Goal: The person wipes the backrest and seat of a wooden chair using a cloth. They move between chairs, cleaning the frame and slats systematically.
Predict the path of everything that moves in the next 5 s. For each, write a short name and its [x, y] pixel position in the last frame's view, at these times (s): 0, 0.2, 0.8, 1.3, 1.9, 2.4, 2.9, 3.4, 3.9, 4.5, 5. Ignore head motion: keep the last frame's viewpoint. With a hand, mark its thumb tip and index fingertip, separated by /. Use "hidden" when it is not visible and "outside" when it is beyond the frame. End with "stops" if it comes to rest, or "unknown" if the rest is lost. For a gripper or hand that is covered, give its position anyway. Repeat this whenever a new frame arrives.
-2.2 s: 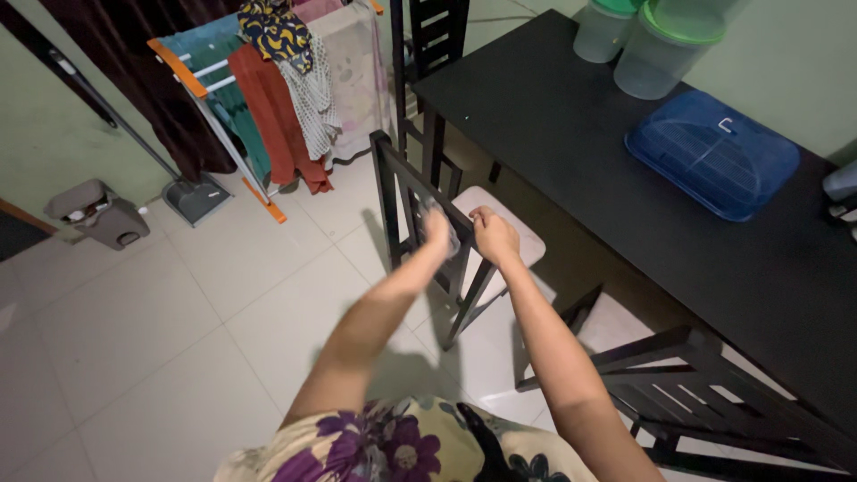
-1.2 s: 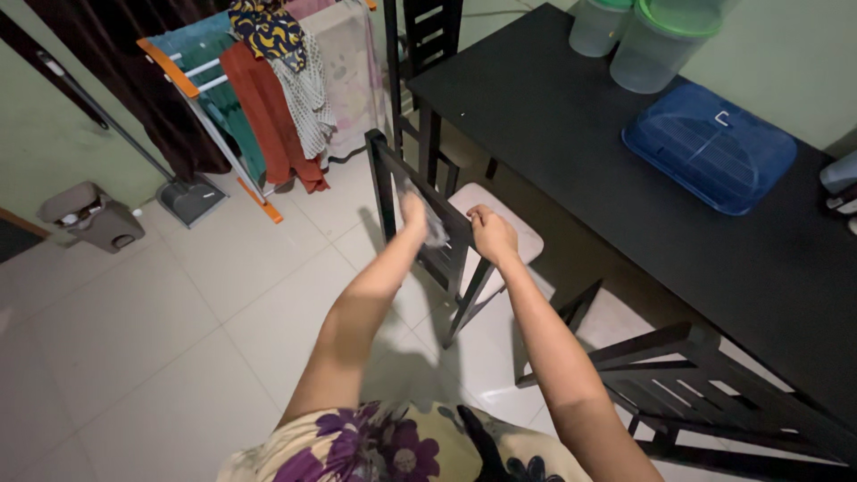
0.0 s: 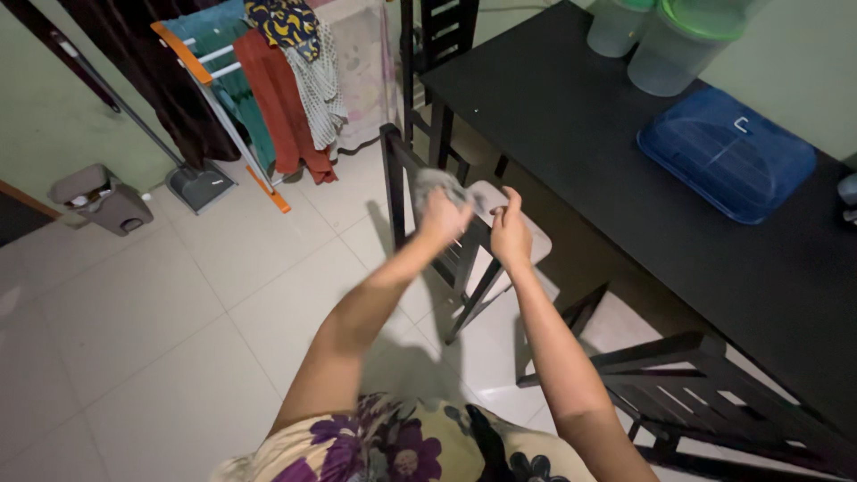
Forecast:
grey cleaning cloth: [442, 190] [442, 186] [439, 182] [426, 171] [442, 197] [409, 186] [408, 168] [475, 218] [491, 232] [464, 212] [416, 155]
left hand: [473, 199]/[443, 185] [463, 202]/[442, 191] [464, 200]/[453, 197] [454, 183]/[439, 184] [479, 215]/[459, 221] [457, 190]/[440, 197] [429, 171]/[422, 178] [442, 160]/[469, 156] [439, 200]/[448, 179] [427, 142]/[433, 134] [424, 133]/[428, 124]
right hand: [500, 210]/[509, 187] [496, 206]/[519, 178] [486, 205]/[517, 178] [487, 208]/[511, 180] [487, 210]/[509, 184] [493, 215]/[511, 190] [494, 218]/[514, 198] [473, 275]/[486, 271] [505, 223]/[512, 206] [451, 209]/[469, 195] [406, 178]/[417, 148]

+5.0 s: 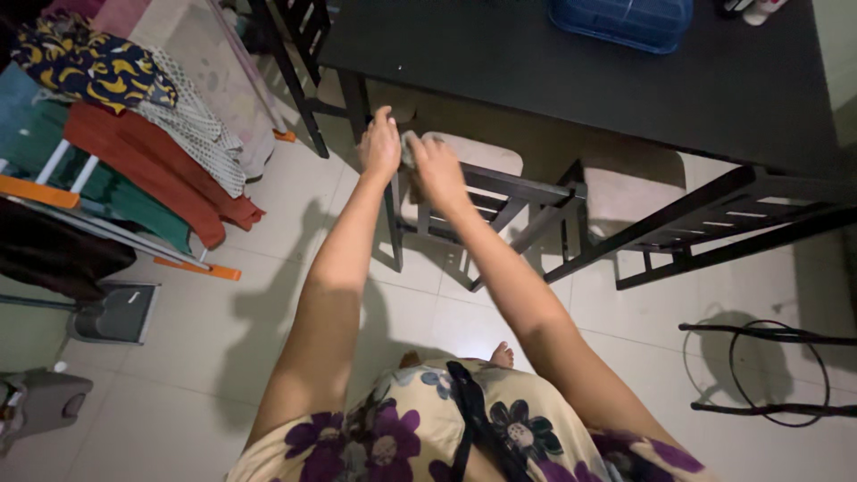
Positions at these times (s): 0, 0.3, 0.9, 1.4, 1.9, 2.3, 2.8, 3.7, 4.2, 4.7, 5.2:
grey cleaning cloth: [415, 145] [531, 178] [543, 184] [382, 152] [496, 173] [510, 180] [530, 186] [551, 184] [562, 181] [565, 186] [573, 196]
left hand: [392, 118]/[387, 106] [391, 127]/[387, 105] [394, 125]/[391, 112] [329, 157]/[351, 147] [369, 145]/[364, 131] [469, 113]/[471, 91] [482, 118]/[476, 101] [484, 137]/[477, 121] stops
right hand: [415, 173]/[413, 137] [529, 190]/[531, 163] [542, 195]/[549, 168] [375, 143]/[381, 118] [494, 183]/[496, 158] [451, 165]/[463, 162] [477, 160]/[482, 154] [556, 158]/[566, 154] [579, 153]/[584, 148] [589, 173]/[602, 155] [589, 190]/[597, 181]

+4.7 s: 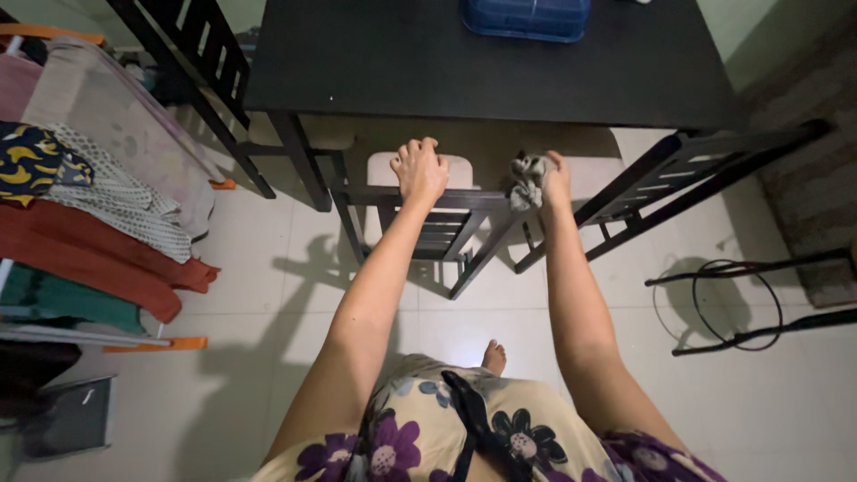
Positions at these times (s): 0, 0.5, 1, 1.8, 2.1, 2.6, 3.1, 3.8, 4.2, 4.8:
grey cleaning cloth: [528, 181] [536, 189] [526, 199] [503, 236] [506, 201] [500, 204] [575, 172] [672, 143] [743, 144] [765, 130]
left hand: [442, 158]/[433, 144] [439, 157]/[434, 144] [436, 161]/[432, 147] [496, 171]/[489, 157] [495, 171]/[488, 158] [493, 172]/[488, 156] [552, 152]/[550, 136] [642, 184]/[642, 165] [672, 166]/[678, 139] [707, 138]/[702, 124]
right hand: [547, 164]/[554, 144] [551, 181]/[556, 170] [541, 197]/[556, 186] [510, 220]/[523, 207] [518, 210]/[535, 195] [516, 209]/[528, 196] [591, 155]/[606, 143] [667, 130]/[680, 110] [709, 134]/[722, 120] [761, 130]/[771, 117]

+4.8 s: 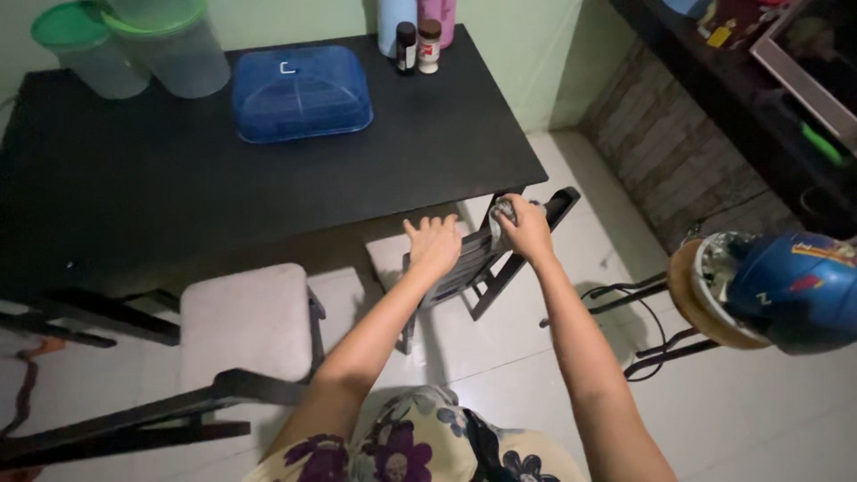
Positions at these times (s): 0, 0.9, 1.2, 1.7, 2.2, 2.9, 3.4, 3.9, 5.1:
grey cleaning cloth: [503, 214] [510, 216] [510, 214] [526, 212] [514, 218] [522, 213] [518, 206] [522, 207] [483, 226]
left hand: [455, 233]/[450, 218] [437, 229]/[431, 211] [431, 230]/[422, 214] [432, 224]/[416, 210] [423, 225]/[411, 216] [422, 225]/[413, 223] stops
right hand: [499, 216]/[505, 201] [479, 219]/[483, 208] [500, 206]/[503, 198] [519, 197]/[520, 192] [509, 210]/[507, 199] [494, 208]/[495, 202] [509, 199]/[517, 180] [513, 199]/[520, 181] [478, 230]/[476, 208]

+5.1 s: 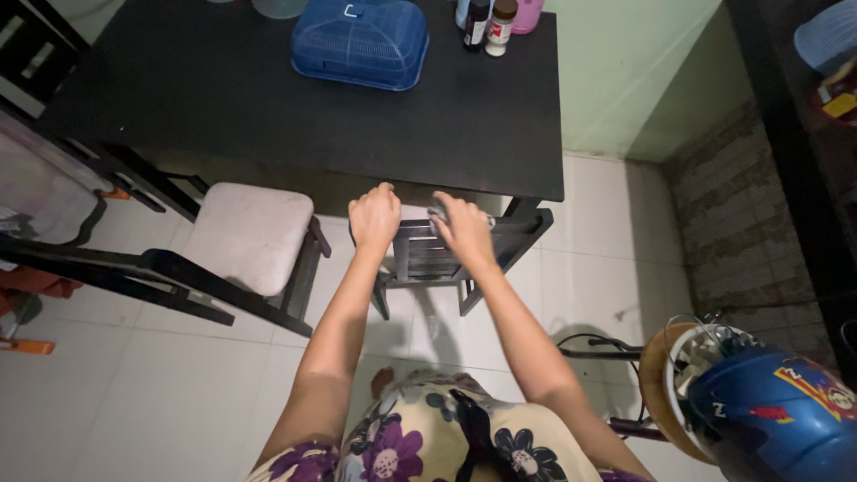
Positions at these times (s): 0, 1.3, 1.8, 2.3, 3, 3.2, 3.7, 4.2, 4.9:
grey cleaning cloth: [449, 216] [476, 214] [459, 222] [512, 211] [522, 227] [516, 238] [495, 270] [494, 272] [511, 246]
left hand: [390, 193]/[388, 192] [413, 192]/[406, 176] [414, 190]/[413, 176] [394, 187]/[389, 171] [456, 202]/[451, 189] [457, 197]/[451, 186] [456, 197]/[451, 189] [454, 198]/[451, 193] [452, 210]/[445, 198]
right hand: [441, 218]/[447, 195] [464, 211]/[479, 185] [439, 221]/[450, 193] [512, 216]/[522, 186] [527, 212]/[536, 201] [528, 215]/[522, 212] [511, 243]/[511, 235] [513, 241]/[505, 238] [530, 235]/[524, 229]

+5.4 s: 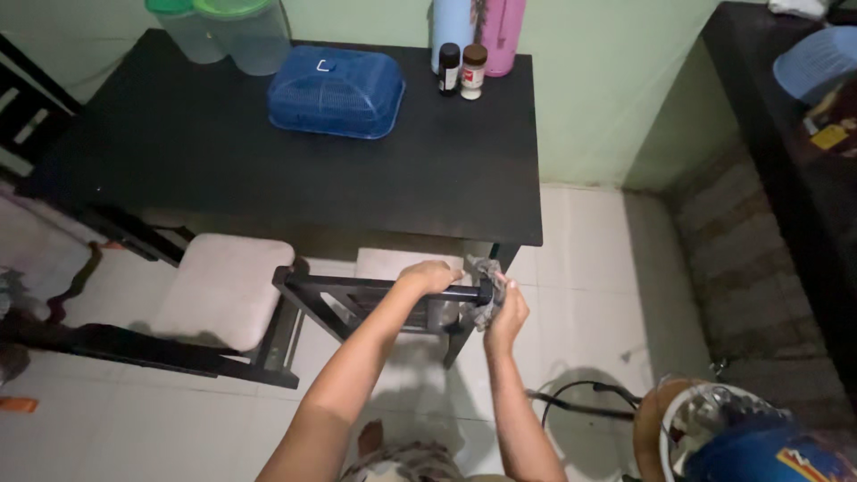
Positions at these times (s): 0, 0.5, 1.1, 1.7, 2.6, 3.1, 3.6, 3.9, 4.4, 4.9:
grey cleaning cloth: [485, 291] [470, 295] [467, 313] [485, 298] [494, 286] [376, 275] [489, 294] [378, 290] [463, 294] [469, 289]
left hand: [461, 271]/[446, 276] [457, 260]/[438, 256] [460, 262]/[442, 250] [455, 260]/[442, 248] [399, 255]/[392, 239] [313, 281]/[297, 266] [315, 274]/[301, 259] [317, 273]/[306, 259] [324, 296]/[313, 278] [355, 310]/[360, 298]
right hand: [502, 290]/[492, 289] [491, 294]/[479, 296] [481, 292]/[476, 284] [508, 279]/[499, 262] [466, 293]/[458, 276] [315, 260]/[313, 238] [456, 277]/[464, 259] [325, 292]/[313, 256] [441, 297]/[420, 253] [455, 296]/[455, 259]

